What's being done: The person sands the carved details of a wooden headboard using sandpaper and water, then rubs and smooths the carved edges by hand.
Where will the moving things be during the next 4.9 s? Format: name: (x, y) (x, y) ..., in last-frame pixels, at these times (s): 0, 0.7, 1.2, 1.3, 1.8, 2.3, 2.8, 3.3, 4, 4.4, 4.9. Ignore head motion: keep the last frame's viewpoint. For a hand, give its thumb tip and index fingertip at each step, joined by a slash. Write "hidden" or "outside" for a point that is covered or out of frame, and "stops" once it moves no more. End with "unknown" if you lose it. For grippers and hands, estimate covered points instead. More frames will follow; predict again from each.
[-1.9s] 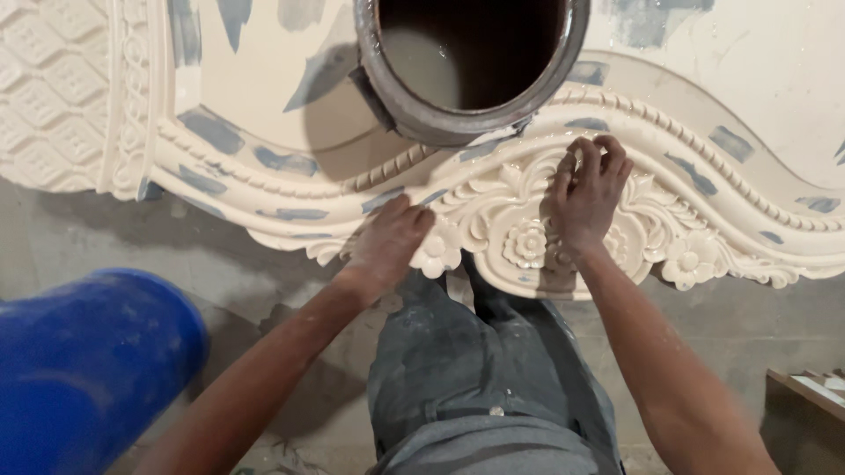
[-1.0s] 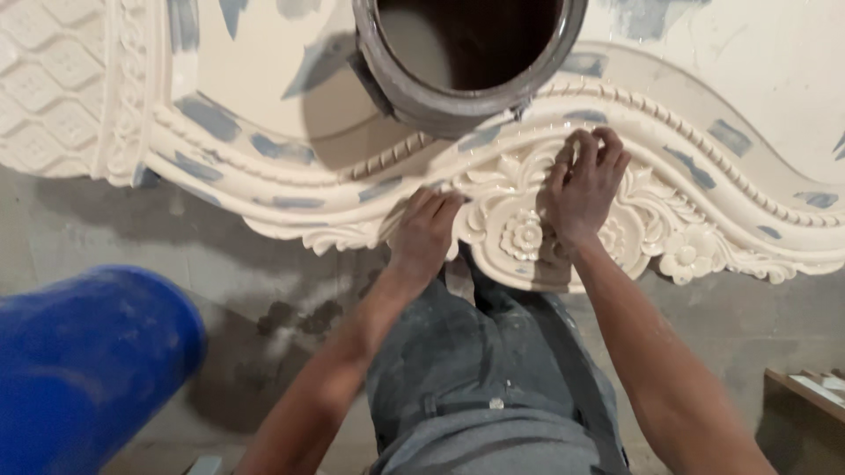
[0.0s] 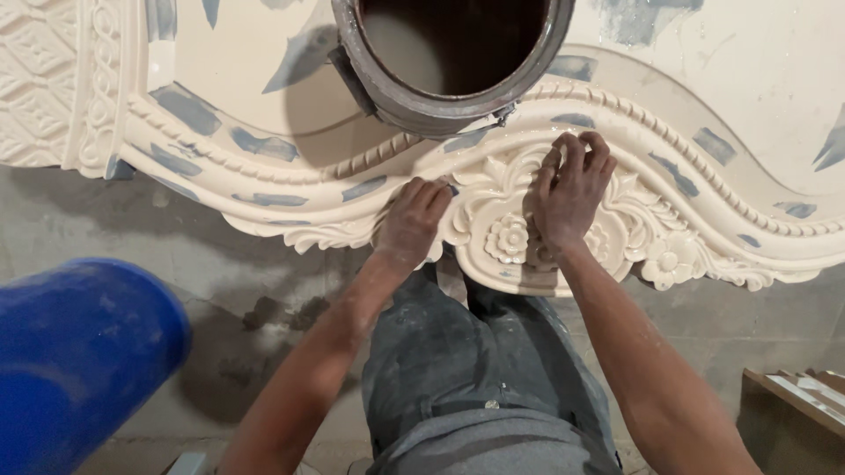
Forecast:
small folded dark sandpaper piece: (450, 189) (428, 191) (413, 193) (404, 200) (417, 193) (421, 201) (424, 208) (418, 212) (467, 185) (460, 190) (466, 179)
left hand: (429, 220)/(444, 198) (394, 194)/(406, 189) (395, 217)/(422, 199) (388, 222)/(413, 205) (430, 195)/(416, 184) (414, 206)/(428, 184) (404, 222)/(418, 202) (400, 218)/(420, 200) (445, 197)/(455, 179) (444, 199)/(454, 181) (444, 191)/(458, 173)
right hand: (550, 168)/(565, 137) (547, 165)/(559, 140) (556, 165)/(565, 141) (555, 165)/(565, 142) (552, 167)/(564, 139) (557, 166)/(566, 140) (558, 166)/(567, 146) (560, 169)/(569, 144) (563, 162)/(571, 141) stops

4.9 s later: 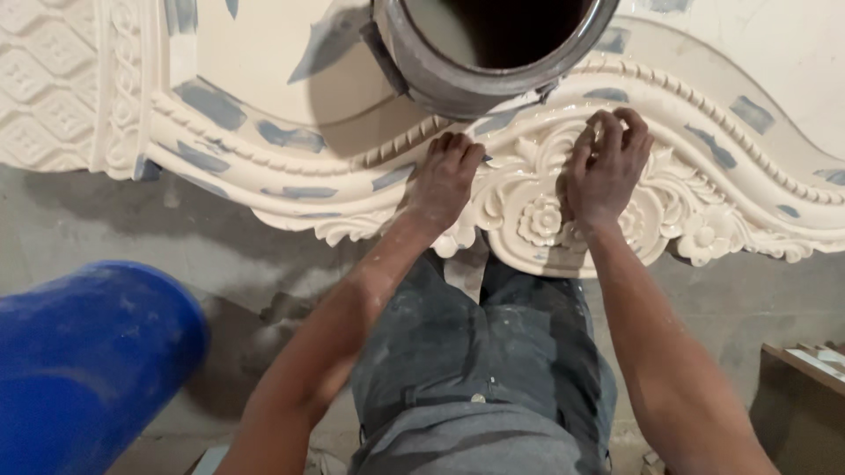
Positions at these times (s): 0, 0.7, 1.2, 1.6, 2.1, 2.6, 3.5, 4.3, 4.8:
small folded dark sandpaper piece: (485, 157) (443, 181) (440, 179) (444, 187) (463, 172) (472, 164) (415, 189) (446, 179) (441, 182)
left hand: (462, 171)/(476, 151) (435, 193)/(442, 175) (431, 190)/(441, 175) (435, 193)/(444, 176) (449, 180)/(459, 164) (457, 169)/(467, 159) (408, 192)/(412, 187) (422, 182)/(439, 173) (437, 187)/(451, 175)
right hand: (590, 134)/(601, 114) (583, 138)/(591, 122) (584, 148)/(594, 129) (586, 149)/(593, 134) (582, 153)/(589, 136) (594, 157)/(600, 138) (597, 156)/(602, 132) stops

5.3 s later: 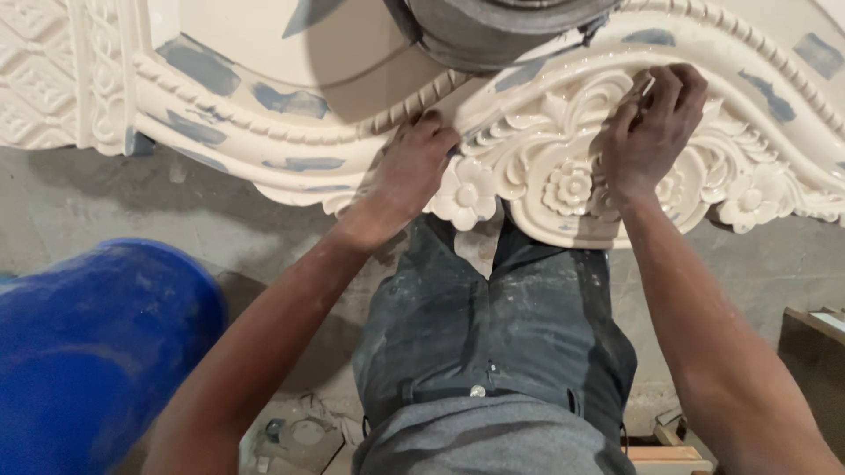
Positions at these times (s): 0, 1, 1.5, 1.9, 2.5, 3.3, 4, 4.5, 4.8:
small folded dark sandpaper piece: (453, 152) (473, 145) (483, 141) (492, 129) (436, 176) (449, 168) (461, 161) (404, 162) (368, 162)
left hand: (445, 154)/(453, 142) (468, 144)/(470, 134) (470, 146)/(476, 136) (477, 135)/(483, 127) (425, 186)/(432, 172) (418, 185)/(427, 172) (450, 161)/(460, 149) (417, 186)/(427, 168) (428, 176)/(443, 157)
right hand: (637, 114)/(649, 80) (630, 114)/(647, 82) (635, 116)/(651, 81) (634, 112)/(649, 82) (628, 117)/(647, 85) (627, 113)/(646, 86) (624, 120)/(634, 93) (626, 114)/(643, 82) (629, 109)/(645, 84)

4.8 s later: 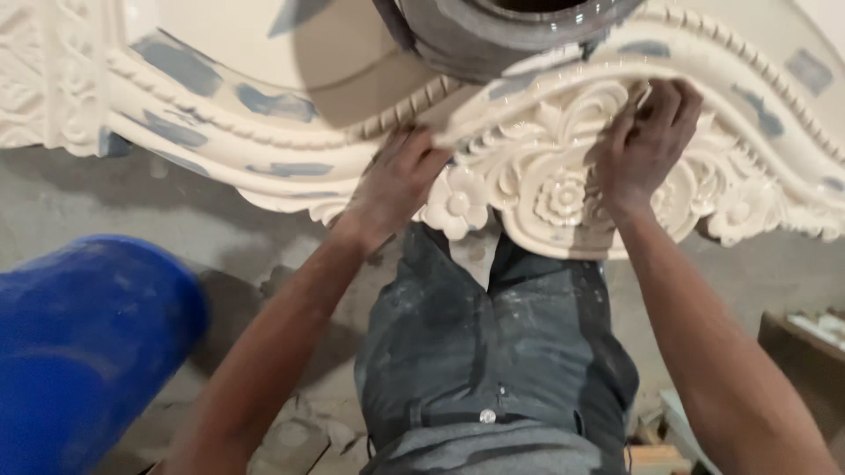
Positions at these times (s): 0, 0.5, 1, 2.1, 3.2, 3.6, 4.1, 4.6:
small folded dark sandpaper piece: (368, 162) (302, 161) (317, 82) (525, 150) (458, 185) (455, 175) (504, 170) (529, 151)
left hand: (427, 178)/(443, 159) (306, 160)/(301, 152) (321, 92)/(310, 74) (284, 63)/(272, 40) (250, 59)/(239, 40) (248, 53)/(238, 39) (245, 49)/(231, 14) (242, 49)/(229, 15)
right hand: (630, 117)/(646, 93) (443, 317)/(418, 261) (506, 287)/(579, 263) (512, 165)/(523, 163) (466, 197)/(456, 176) (470, 178)/(456, 162) (521, 178)/(502, 160) (534, 168)/(522, 152)

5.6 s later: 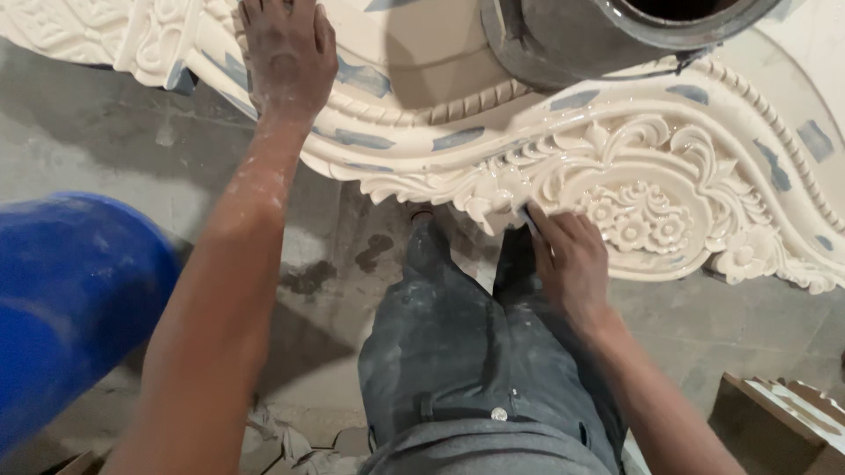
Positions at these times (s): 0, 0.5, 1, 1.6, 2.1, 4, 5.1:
small folded dark sandpaper piece: (527, 210) (488, 213) (496, 230) (495, 232) (533, 188) (537, 210) (530, 201)
left hand: (316, 13)/outside (319, 23)/outside (315, 18)/outside (311, 21)/outside (311, 20)/outside (326, 13)/(306, 13) (315, 11)/outside
right hand: (538, 236)/(533, 204) (497, 244)/(489, 209) (534, 265)/(509, 215) (507, 272)/(509, 224) (534, 222)/(519, 183) (536, 278)/(526, 240) (527, 256)/(530, 220)

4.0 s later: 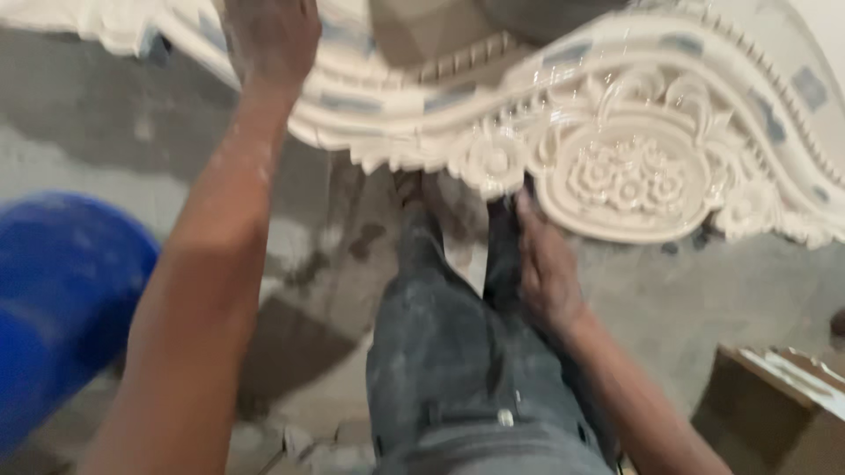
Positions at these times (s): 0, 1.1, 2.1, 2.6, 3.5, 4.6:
small folded dark sandpaper piece: (527, 185) (519, 176) (494, 180) (471, 158) (492, 135) (479, 176)
right hand: (529, 254)/(517, 215) (519, 232)/(521, 195) (519, 234)/(508, 190) (476, 210)/(483, 167) (538, 160)/(507, 132) (493, 217)/(488, 170)

